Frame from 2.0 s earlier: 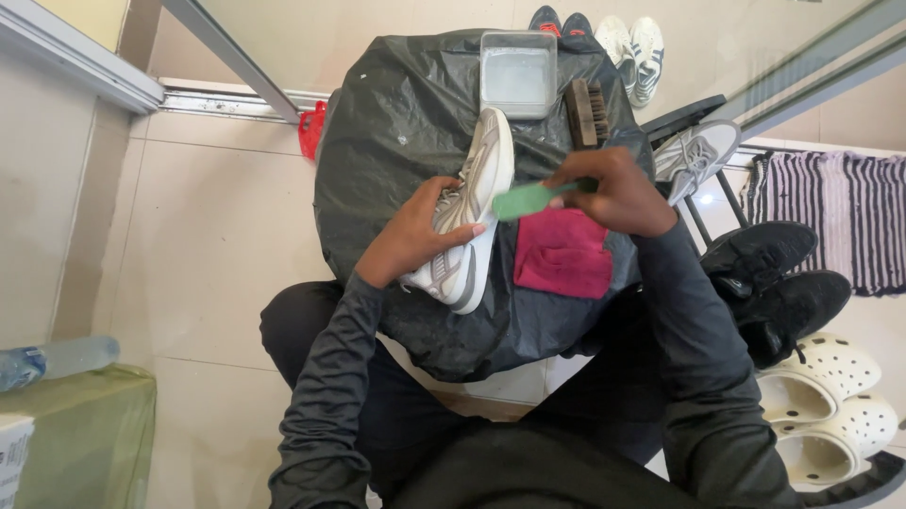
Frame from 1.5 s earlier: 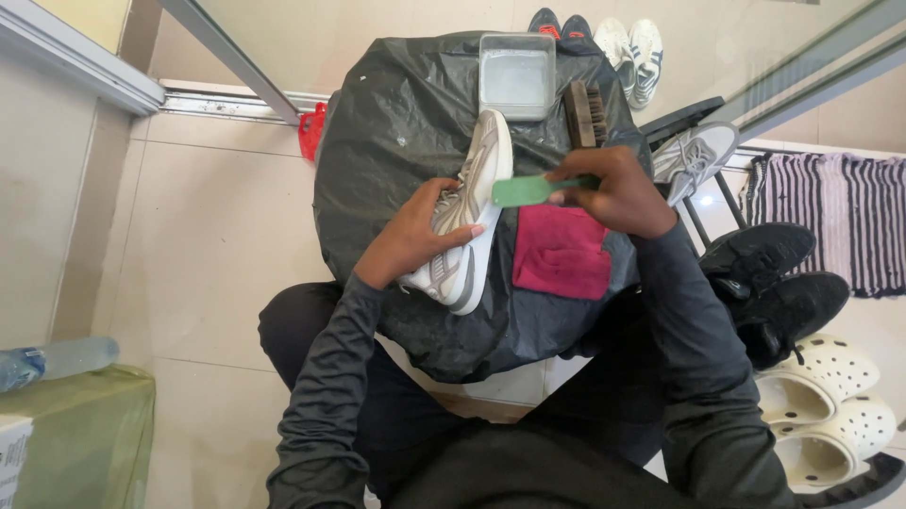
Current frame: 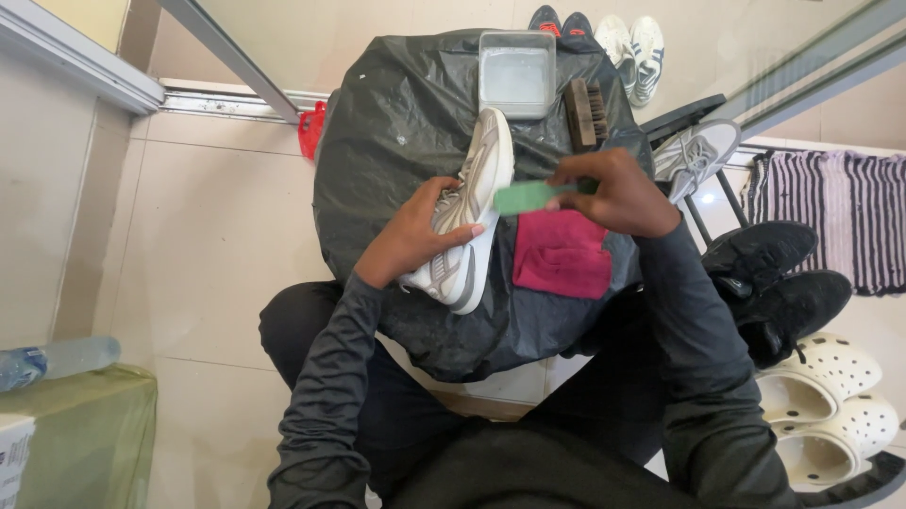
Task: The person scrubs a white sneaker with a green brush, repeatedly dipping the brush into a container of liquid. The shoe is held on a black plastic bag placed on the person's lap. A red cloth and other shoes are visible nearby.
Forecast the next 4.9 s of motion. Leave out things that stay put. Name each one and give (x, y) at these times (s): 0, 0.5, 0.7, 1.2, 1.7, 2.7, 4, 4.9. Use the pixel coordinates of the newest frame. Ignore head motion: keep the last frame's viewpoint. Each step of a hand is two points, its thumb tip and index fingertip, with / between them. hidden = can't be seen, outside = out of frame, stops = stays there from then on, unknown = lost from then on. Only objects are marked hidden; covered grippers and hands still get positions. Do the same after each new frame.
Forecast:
green scrub brush: (539, 195) (542, 196) (546, 177) (534, 202) (544, 179) (531, 208) (539, 194) (537, 199)
right hand: (546, 202)/(549, 190) (547, 206)/(550, 192) (556, 188)/(558, 173) (539, 208)/(540, 192) (553, 187)/(557, 177) (536, 215)/(536, 196) (540, 204)/(546, 187) (544, 205)/(547, 191)

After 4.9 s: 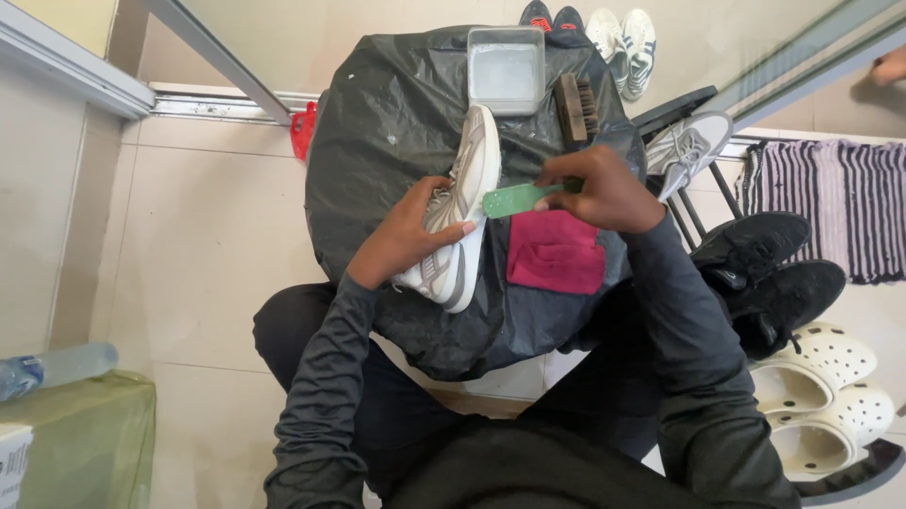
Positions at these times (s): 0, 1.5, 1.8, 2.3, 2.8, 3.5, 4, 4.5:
green scrub brush: (528, 197) (545, 55) (561, 60) (540, 80) (544, 85) (535, 155) (530, 170) (517, 195)
right hand: (535, 202)/(538, 189) (560, 59)/(561, 58) (576, 76)/(570, 65) (544, 99)/(550, 47) (554, 105)/(554, 71) (534, 166)/(527, 134) (535, 183)/(523, 156) (520, 205)/(508, 181)

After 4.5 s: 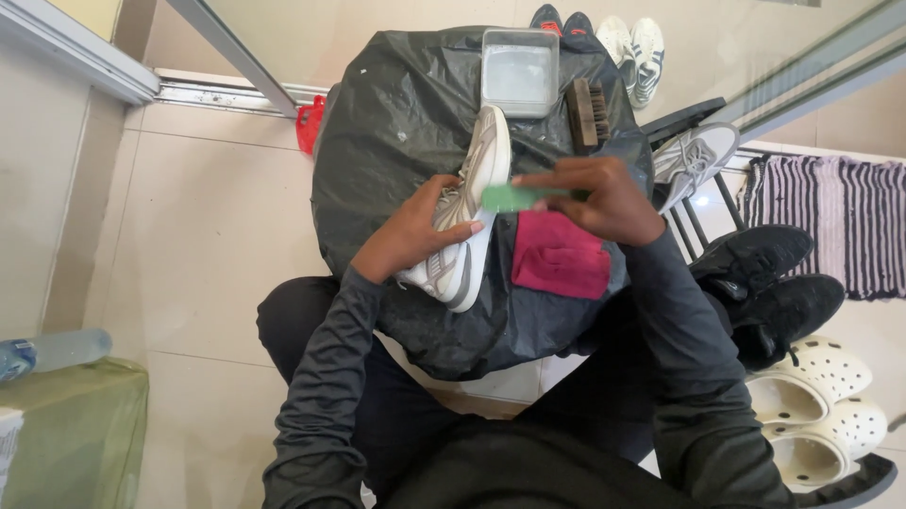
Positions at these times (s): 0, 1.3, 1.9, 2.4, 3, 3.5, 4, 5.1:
green scrub brush: (528, 197) (538, 181) (538, 185) (540, 175) (540, 176) (528, 210) (529, 215) (540, 160)
right hand: (531, 207)/(520, 182) (542, 191)/(529, 164) (542, 195)/(527, 170) (546, 186)/(532, 157) (546, 187)/(533, 161) (533, 216)/(516, 196) (534, 220)/(515, 199) (545, 172)/(536, 151)

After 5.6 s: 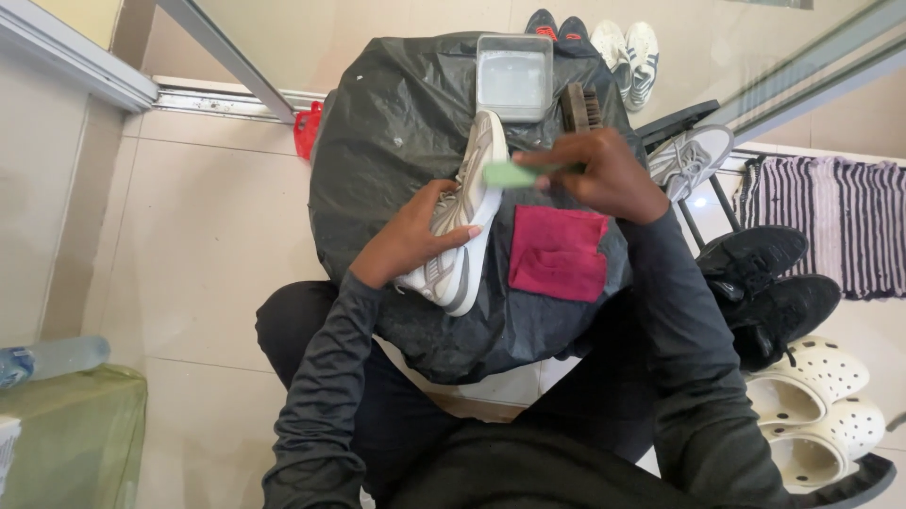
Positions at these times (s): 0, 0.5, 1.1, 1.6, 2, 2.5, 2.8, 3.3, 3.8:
green scrub brush: (528, 173) (523, 164) (516, 178) (526, 147) (525, 158) (527, 143) (526, 147) (530, 176) (532, 124)
right hand: (530, 185)/(517, 165) (524, 177)/(513, 161) (518, 187)/(507, 172) (528, 156)/(522, 142) (530, 171)/(525, 163) (529, 153)/(519, 134) (527, 159)/(517, 138) (530, 190)/(517, 166) (542, 131)/(529, 108)

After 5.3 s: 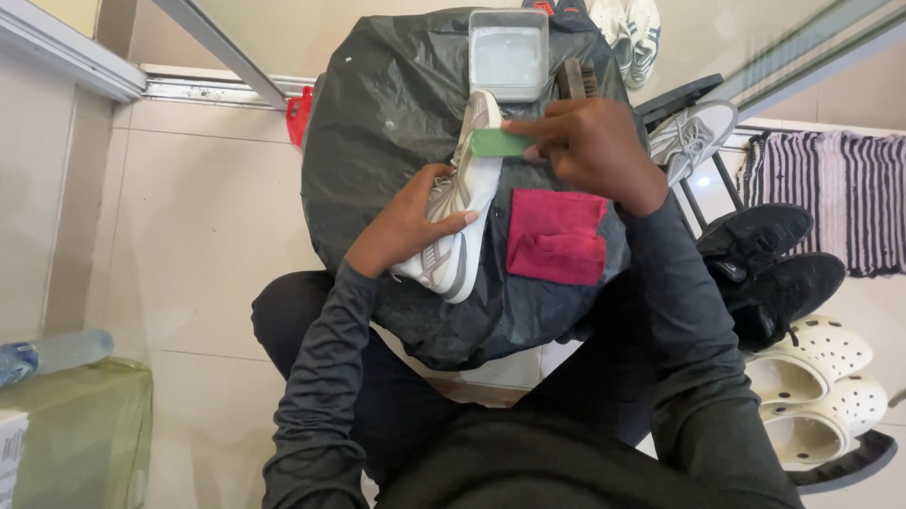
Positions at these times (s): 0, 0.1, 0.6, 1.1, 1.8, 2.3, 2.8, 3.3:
green scrub brush: (517, 143) (512, 169) (521, 133) (560, 79) (532, 40) (532, 36) (522, 102) (520, 111)
right hand: (528, 149)/(514, 135) (519, 172)/(505, 164) (523, 146)/(514, 129) (564, 97)/(565, 57) (549, 54)/(537, 39) (540, 49)/(538, 40) (528, 114)/(508, 82) (522, 121)/(500, 94)

